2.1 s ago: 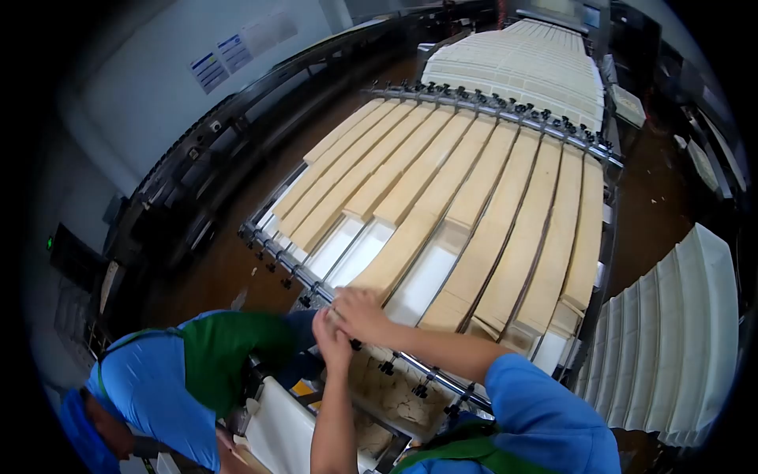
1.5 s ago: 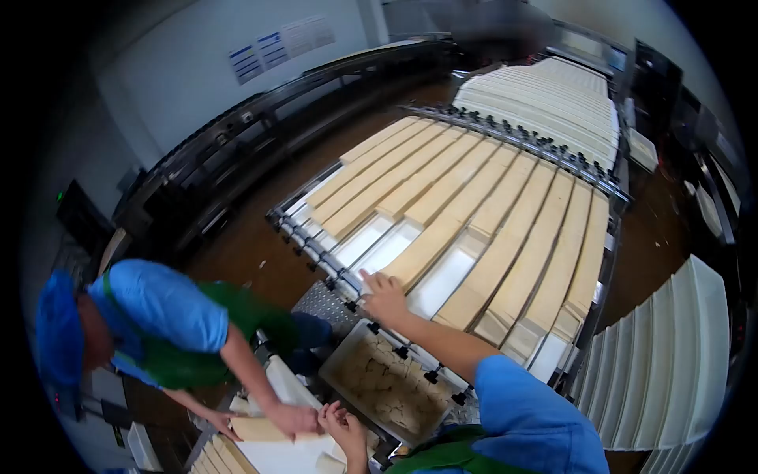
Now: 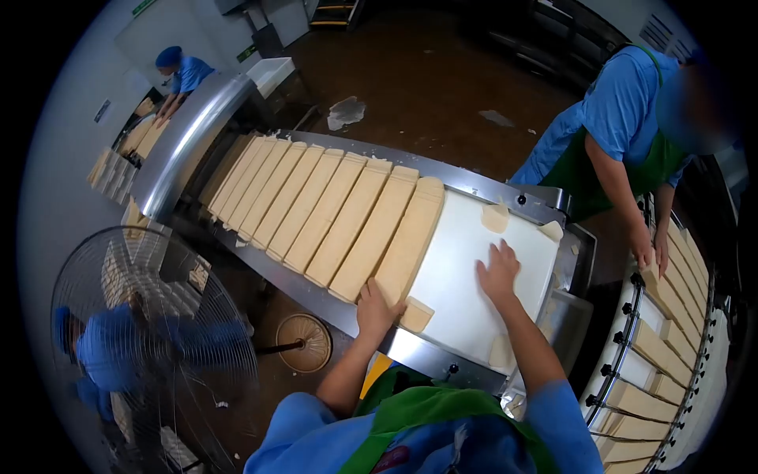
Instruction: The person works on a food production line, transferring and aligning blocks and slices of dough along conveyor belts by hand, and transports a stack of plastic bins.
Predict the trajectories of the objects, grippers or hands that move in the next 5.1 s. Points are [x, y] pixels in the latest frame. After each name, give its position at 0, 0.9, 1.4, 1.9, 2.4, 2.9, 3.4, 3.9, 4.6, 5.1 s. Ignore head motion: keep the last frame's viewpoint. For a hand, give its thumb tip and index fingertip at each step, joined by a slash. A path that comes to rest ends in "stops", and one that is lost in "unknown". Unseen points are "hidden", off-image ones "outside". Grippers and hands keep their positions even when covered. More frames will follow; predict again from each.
long beige dough block: [410, 243] [480, 272] [578, 333] [631, 365] [635, 368] [641, 373] [650, 379] stops
long beige dough block: [349, 225] [349, 225] [349, 225] [349, 225] [349, 225] [349, 225] [349, 225] [349, 225] [403, 235] [407, 243]
small dough end slice: hidden hidden hidden hidden hidden [626, 368] [598, 366] hidden hidden hidden
left hand: [402, 305]/[372, 280] [438, 319]/[425, 277] [537, 346]/[554, 312] [619, 372]/[642, 347] [623, 377]/[643, 353] [625, 368]/[638, 356] [590, 365]/[600, 356] [439, 321]/[435, 311] [399, 299]/[365, 277] [402, 301]/[369, 279]
right hand: [480, 264]/[493, 245] [502, 240]/[532, 235] [616, 337]/[627, 348] [652, 374]/[646, 379] [658, 375]/[654, 380] [658, 376]/[662, 383] [655, 373]/[657, 379] [603, 355]/[603, 351] [444, 233]/[453, 214] [413, 194]/[434, 179]

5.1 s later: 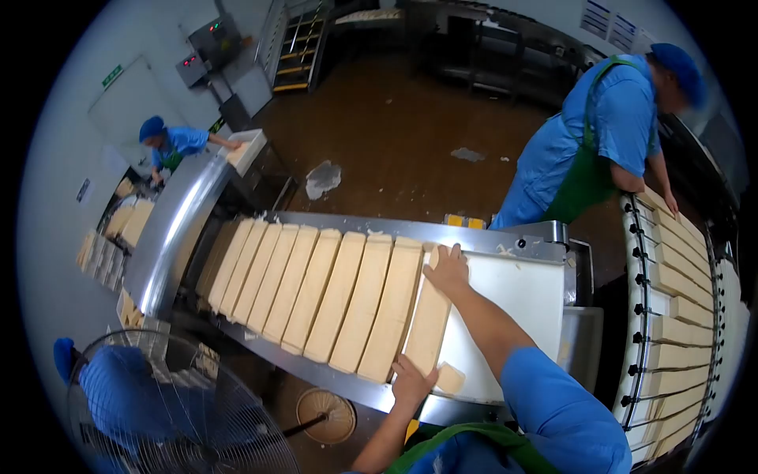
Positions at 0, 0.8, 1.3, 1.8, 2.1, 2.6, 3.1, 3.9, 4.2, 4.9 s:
long beige dough block: [428, 314] [615, 380] [627, 466] [633, 460] [636, 459] [635, 456] [650, 453] stops
long beige dough block: [361, 302] [361, 302] [361, 302] [361, 302] [361, 302] [361, 302] [361, 302] [410, 306] [417, 304] [446, 318]
left hand: [437, 370]/[399, 357] [560, 401]/[577, 373] outside outside outside [614, 469]/[618, 470] [605, 415]/[614, 401] [419, 379]/[387, 365] [427, 370]/[390, 356] [439, 373]/[408, 354]
right hand: [426, 266]/[442, 246] [638, 373]/[651, 380] [646, 449]/[644, 455] [657, 446]/[655, 449] [658, 447]/[659, 447] [662, 442]/[666, 446] [660, 408]/[665, 404] [528, 350]/[530, 338] [465, 310]/[471, 288] [455, 277]/[477, 253]

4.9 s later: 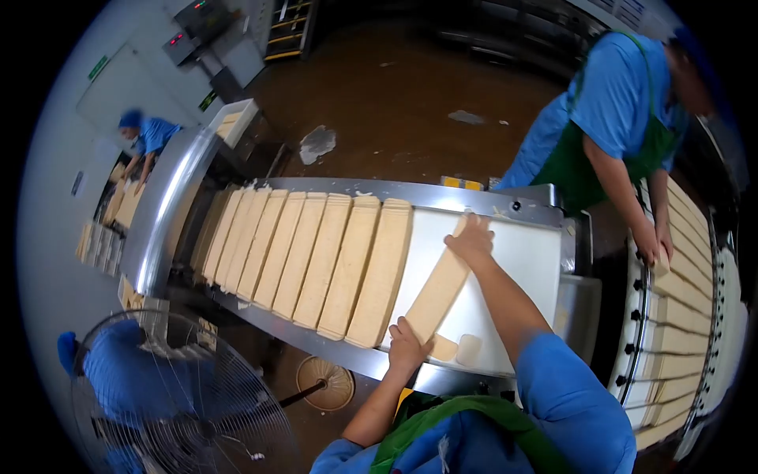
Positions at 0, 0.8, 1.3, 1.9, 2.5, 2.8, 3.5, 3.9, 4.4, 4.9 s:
long beige dough block: [441, 282] [624, 405] [625, 421] [636, 417] [646, 416] stops
long beige dough block: [349, 267] [349, 267] [349, 267] [349, 267] [349, 267] [349, 267] [394, 264] [409, 264] [420, 275] [520, 301]
left hand: [433, 340]/[401, 320] [593, 413]/[616, 408] [601, 428]/[611, 433] [619, 426]/[627, 428] [605, 386]/[611, 376] [587, 378]/[589, 372] [407, 340]/[372, 326] [416, 332]/[379, 315] [420, 336]/[382, 317] [497, 343]/[488, 312]
right hand: [449, 240]/[472, 215] [652, 407]/[649, 416] [655, 409]/[651, 412] [656, 413]/[663, 410] [624, 421]/[626, 418] [623, 418]/[626, 414] [542, 346]/[541, 339] [431, 254]/[443, 226] [421, 231]/[441, 212] [566, 276]/[588, 278]

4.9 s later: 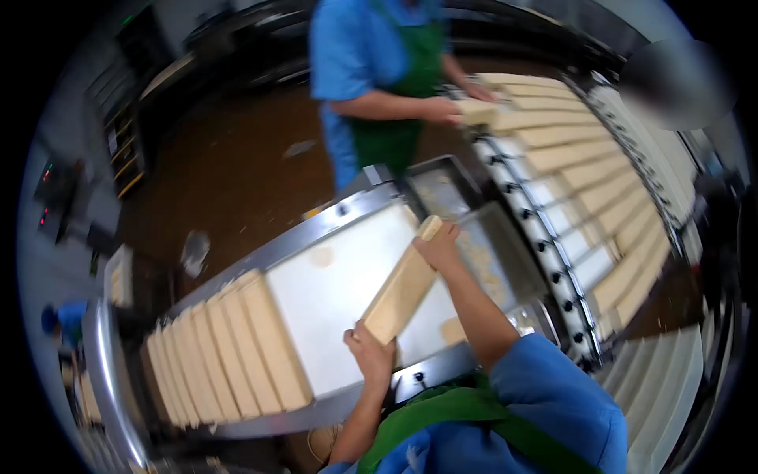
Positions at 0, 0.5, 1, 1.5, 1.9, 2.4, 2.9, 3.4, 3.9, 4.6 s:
long beige dough block: [400, 284] [569, 283] [584, 270] [587, 267] [612, 254] [603, 254] stops
long beige dough block: [257, 344] [257, 344] [257, 344] [257, 344] [257, 344] [257, 344] [257, 344] [288, 322] [304, 313] [356, 303]
small dough end slice: hidden hidden [581, 296] [588, 285] [581, 275] hidden hidden hidden hidden hidden
left hand: [391, 338]/[361, 320] [556, 314]/[559, 280] [584, 306]/[585, 275] [592, 292]/[593, 267] [577, 284]/[583, 263] [518, 301]/[516, 276] [455, 335]/[450, 328] [322, 385]/[294, 396] [326, 373]/[294, 378] [346, 369]/[312, 357]
right hand: [418, 239]/[444, 223] [602, 253]/[608, 261] [611, 243]/[614, 246] [613, 242]/[620, 238] [590, 282]/[589, 272] [586, 277]/[583, 276] [550, 287]/[551, 281] [441, 327]/[437, 325] [297, 305]/[291, 276] [316, 269]/[336, 237]

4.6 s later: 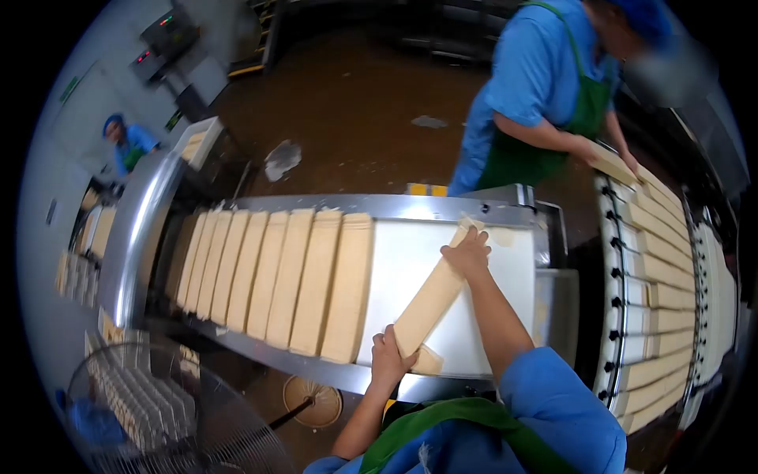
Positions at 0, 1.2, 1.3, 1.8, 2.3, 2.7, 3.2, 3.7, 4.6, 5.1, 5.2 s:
long beige dough block: [435, 294] [652, 356] [654, 355] [667, 359] stops
small dough end slice: hidden [623, 357] [626, 356] [635, 355] [588, 350] hidden hidden hidden hidden hidden hidden
left hand: [414, 354]/[388, 326] [621, 369]/[633, 338] [623, 367]/[635, 339] [632, 362]/[643, 341] [577, 369]/[590, 353] [536, 391]/[545, 386] stops
right hand: [443, 249]/[474, 230] [653, 339]/[650, 344] [654, 340]/[654, 344] [655, 344]/[664, 342] [629, 360]/[630, 360] [626, 358]/[628, 357] stops

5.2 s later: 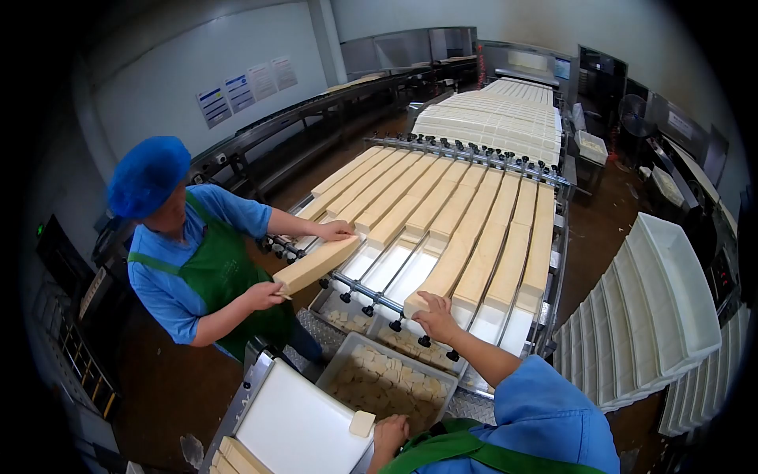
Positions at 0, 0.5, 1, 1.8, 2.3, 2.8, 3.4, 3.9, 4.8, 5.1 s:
long beige dough block: hidden hidden outside outside outside outside outside outside [274, 467] [295, 433]
left hand: [407, 423]/[406, 419] [404, 423]/[404, 418] [404, 423]/[404, 418] [405, 421]/[404, 420] [403, 424]/[403, 423] [402, 416]/[406, 409] outside outside outside outside/[295, 473]
right hand: [417, 321]/[414, 319] [418, 321]/[415, 318] [418, 321]/[414, 319] [421, 313]/[415, 310] [422, 314]/[416, 307] [421, 302]/[419, 291] [333, 422]/[323, 419] [292, 462]/[279, 460] [241, 440]/[235, 421] [273, 401]/[275, 372]

